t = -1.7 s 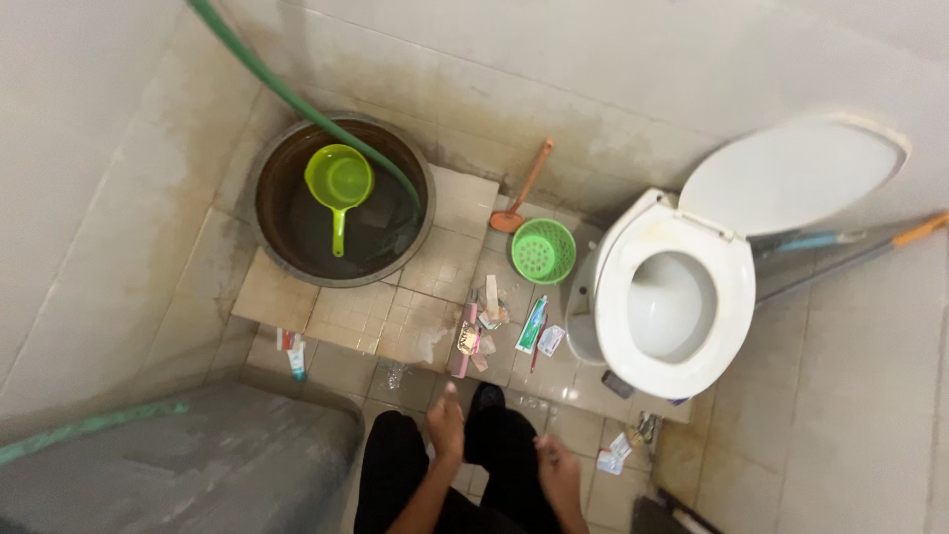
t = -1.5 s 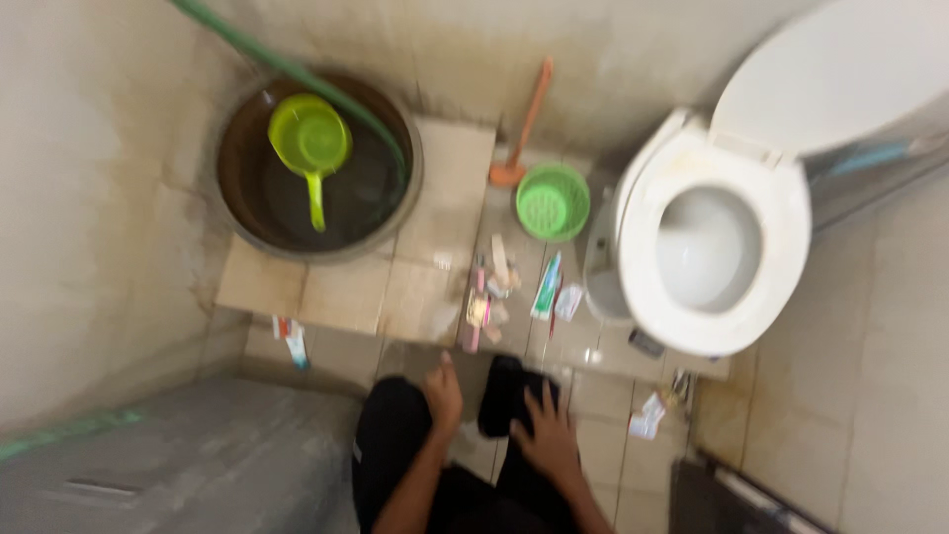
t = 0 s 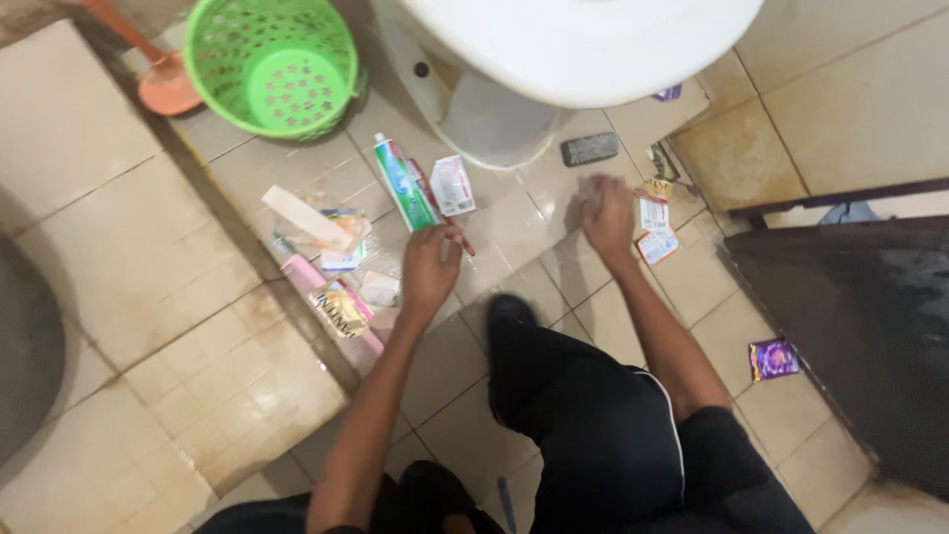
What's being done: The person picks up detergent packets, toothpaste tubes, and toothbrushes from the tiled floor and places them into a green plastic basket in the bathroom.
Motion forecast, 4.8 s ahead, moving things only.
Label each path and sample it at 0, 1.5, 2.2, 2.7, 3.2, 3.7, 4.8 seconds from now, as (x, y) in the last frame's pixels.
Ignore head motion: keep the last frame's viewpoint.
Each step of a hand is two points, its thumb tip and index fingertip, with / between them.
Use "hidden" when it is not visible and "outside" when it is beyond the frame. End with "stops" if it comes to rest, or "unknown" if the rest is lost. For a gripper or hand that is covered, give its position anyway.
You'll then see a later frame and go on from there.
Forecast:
dark rectangular scrub brush: (589, 148) (330, 298) (165, 409) (76, 396) stops
left hand: (455, 242)/(456, 232) (339, 328)/(269, 254) (184, 409)/(136, 386) outside outside outside unknown
right hand: (587, 196)/(591, 177) (368, 308)/(325, 258) (168, 430)/(110, 406) outside outside outside unknown

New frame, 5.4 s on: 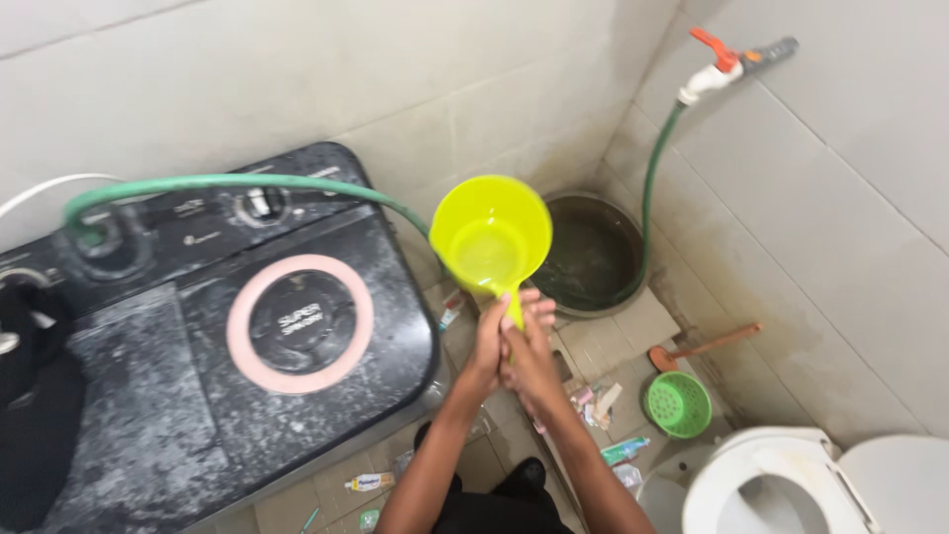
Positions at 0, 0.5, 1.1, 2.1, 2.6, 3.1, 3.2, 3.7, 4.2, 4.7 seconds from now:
lime green water dipper: (491, 237) (257, 302) (219, 304) (277, 271) stops
red Klin detergent sachet: hidden hidden hidden hidden outside outside outside outside outside (353, 154)
left hand: (506, 297)/(528, 296) (294, 358)/(330, 357) (292, 386)/(316, 372) (666, 262)/(661, 259) outside outside outside outside outside (368, 206)/(363, 186)
right hand: (509, 324)/(506, 311) (307, 384)/(304, 374) (326, 415)/(314, 406) (655, 266)/(648, 265) outside outside outside outside (618, 38)/(606, 37) (389, 201)/(392, 195)

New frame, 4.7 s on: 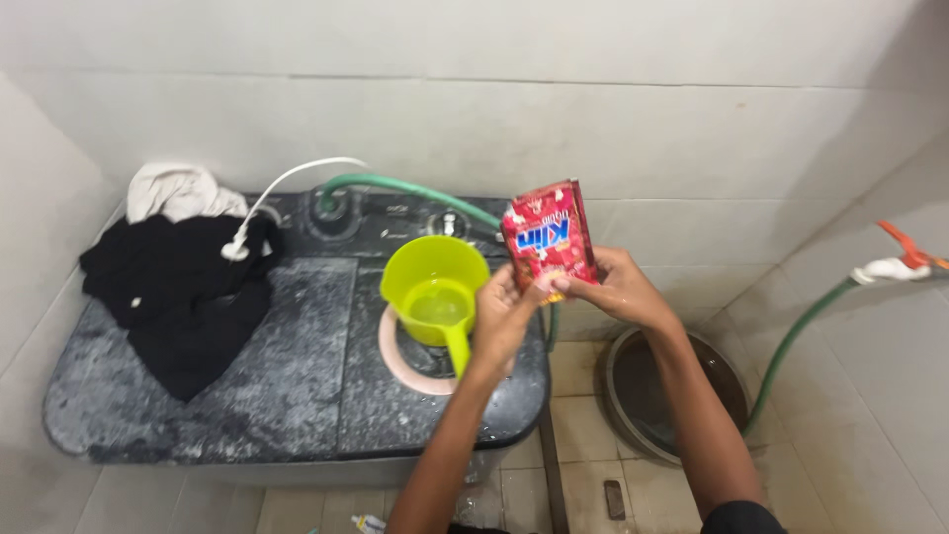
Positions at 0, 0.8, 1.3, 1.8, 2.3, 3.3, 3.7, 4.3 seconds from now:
red Klin detergent sachet: (550, 239) (501, 278) (491, 279) (479, 276) (494, 275) (481, 271) (478, 274) (476, 279)
left hand: (548, 280)/(544, 264) (501, 298)/(505, 287) (479, 292)/(492, 287) (467, 291)/(483, 278) (484, 289)/(497, 276) (475, 287)/(488, 273) stops
right hand: (559, 281)/(559, 276) (519, 306)/(525, 300) (508, 303)/(524, 302) (497, 293)/(512, 295) (513, 287)/(526, 285) (502, 269)/(504, 260) (500, 271)/(504, 262) (493, 275)/(495, 265)

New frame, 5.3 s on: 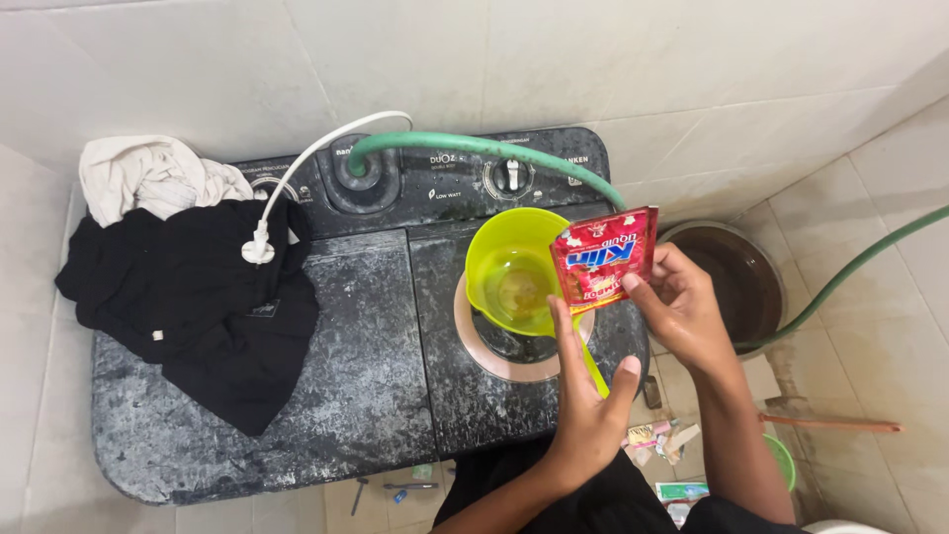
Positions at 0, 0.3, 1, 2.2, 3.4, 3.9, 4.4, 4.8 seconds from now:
lime green water dipper: (517, 274) (517, 274) (517, 274) (517, 274) (517, 274) (517, 274) (541, 279) (701, 316)
red Klin detergent sachet: (603, 258) (607, 246) (935, 166) outside hidden hidden hidden hidden
left hand: (635, 363)/(559, 297) (629, 349)/(553, 285) (891, 181)/(870, 168) outside outside (746, 222)/(735, 200) (569, 354)/(563, 340) (714, 410)/(716, 406)
right hand: (625, 278)/(626, 266) (618, 269)/(616, 238) (935, 184)/(907, 163) outside outside (626, 258)/(605, 249) (586, 353)/(557, 355) (714, 430)/(692, 417)

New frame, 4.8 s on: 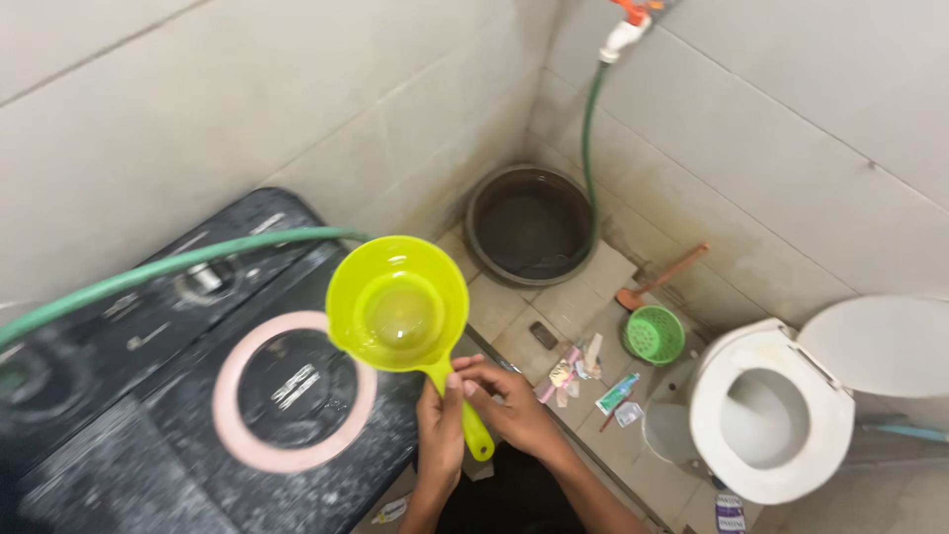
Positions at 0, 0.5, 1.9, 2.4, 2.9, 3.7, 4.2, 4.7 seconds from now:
lime green water dipper: (399, 309) (567, 264) (546, 241) (536, 340) (532, 333) (524, 351) (525, 382) (533, 337)
dark green tap hose: (587, 148) (587, 148) (587, 148) (587, 148) (587, 148) (609, 330) (615, 334) (617, 336)
left hand: (447, 378)/(465, 364) (587, 317)/(597, 321) (550, 273)/(554, 284) (538, 358)/(536, 376) (535, 341)/(521, 336) (581, 332)/(572, 307) (531, 403)/(503, 383) (541, 385)/(522, 364)
right hand: (465, 389)/(454, 386) (642, 294)/(648, 277) unknown

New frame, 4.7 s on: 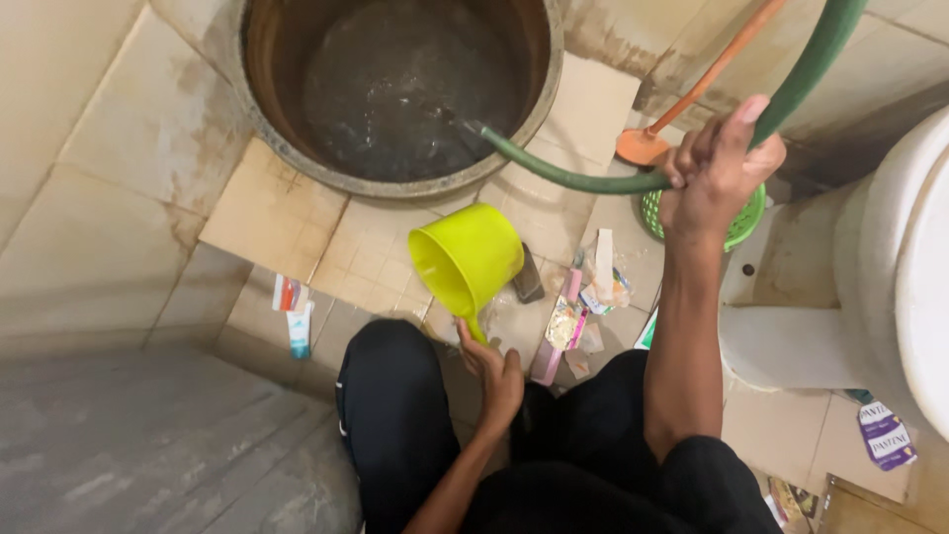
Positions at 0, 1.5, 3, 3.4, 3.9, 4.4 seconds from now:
lime green water dipper: (466, 261) (468, 242) stops
dark green tap hose: (749, 136) (584, 187) (712, 174) (718, 174) (717, 185) (708, 189)
left hand: (510, 352)/(459, 324) (470, 308)/(479, 328) (487, 291)/(488, 312) stops
right hand: (757, 108)/(729, 155) (541, 208)/(543, 234) (674, 182)/(652, 213) (680, 178)/(655, 211) (688, 177)/(663, 213) (691, 180)/(661, 222)

